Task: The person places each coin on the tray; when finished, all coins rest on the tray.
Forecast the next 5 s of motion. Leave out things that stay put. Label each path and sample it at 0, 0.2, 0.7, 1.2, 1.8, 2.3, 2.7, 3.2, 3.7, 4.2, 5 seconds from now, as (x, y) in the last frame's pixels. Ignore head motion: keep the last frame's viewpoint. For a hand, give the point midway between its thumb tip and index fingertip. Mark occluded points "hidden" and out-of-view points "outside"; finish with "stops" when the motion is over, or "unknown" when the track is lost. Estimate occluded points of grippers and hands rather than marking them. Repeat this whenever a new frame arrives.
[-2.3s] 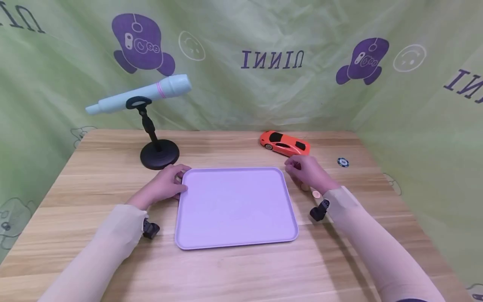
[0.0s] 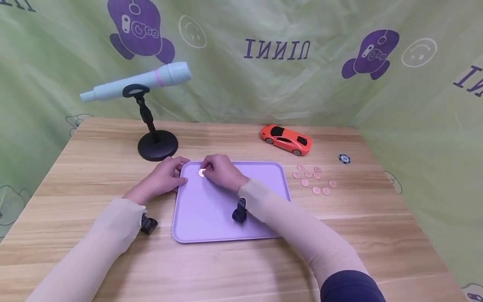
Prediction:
copper coin: (296, 174) (296, 174) (296, 174) (296, 174) (296, 174) (297, 174) (297, 174) (297, 174) (296, 174) (269, 167) (222, 170)
right hand: (202, 171) (201, 171) (201, 172) (221, 171) (276, 167) (295, 176) (295, 175) (296, 174) (294, 173) (268, 166) (221, 170)

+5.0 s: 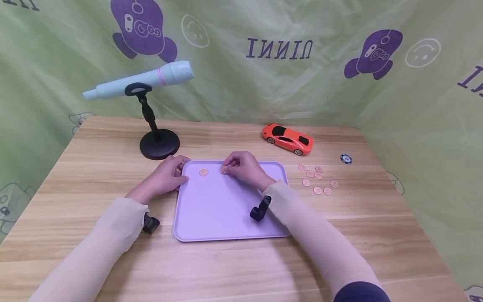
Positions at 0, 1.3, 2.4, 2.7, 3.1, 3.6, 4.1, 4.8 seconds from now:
right hand: (222, 169) (218, 170) (246, 163) (277, 163) (297, 168) stops

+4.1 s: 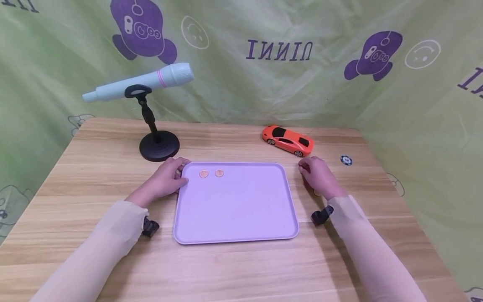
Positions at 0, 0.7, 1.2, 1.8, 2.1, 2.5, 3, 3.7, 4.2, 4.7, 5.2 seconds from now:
copper coin: (301, 169) (298, 170) (267, 170) (241, 172) (235, 172) stops
right hand: (300, 168) (296, 169) (266, 167) (240, 172) (233, 171) (232, 171) (232, 171) (232, 172) (245, 170) (287, 173) (306, 185)

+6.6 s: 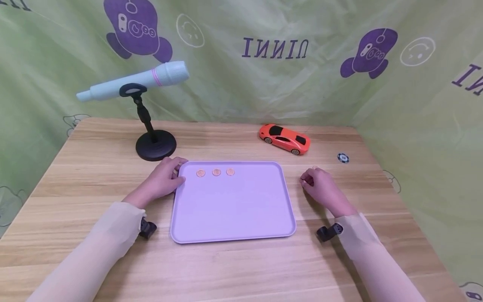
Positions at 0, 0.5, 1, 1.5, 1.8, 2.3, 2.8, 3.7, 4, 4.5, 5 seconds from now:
copper coin: (304, 182) (302, 181) (298, 180) (273, 169) (255, 170) (245, 172) stops
right hand: (302, 183) (302, 182) (298, 182) (273, 168) (254, 169) (244, 172) (244, 172) (247, 169) (261, 166) (303, 165) (315, 167)

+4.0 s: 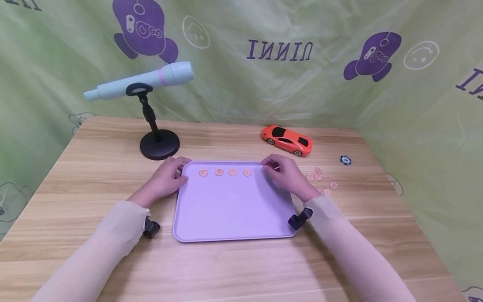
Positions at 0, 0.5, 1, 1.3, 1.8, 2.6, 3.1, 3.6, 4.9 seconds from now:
copper coin: (318, 171) (318, 171) (317, 171) (318, 170) (321, 170) (300, 170) (273, 170) (263, 172) (262, 173)
right hand: (263, 167) (305, 166) (318, 169) (318, 168) (320, 170) (300, 168) (272, 170) (262, 172) (271, 169)

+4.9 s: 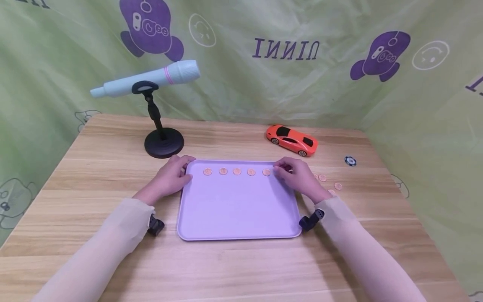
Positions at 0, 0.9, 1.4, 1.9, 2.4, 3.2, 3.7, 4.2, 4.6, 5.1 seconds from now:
copper coin: (338, 185) (338, 185) (338, 185) (339, 185) (338, 188) (278, 178) (235, 184) (211, 187) stops
right hand: (275, 169) (336, 185) (338, 185) (339, 186) (339, 188) (277, 178) (232, 185) (208, 189) stops

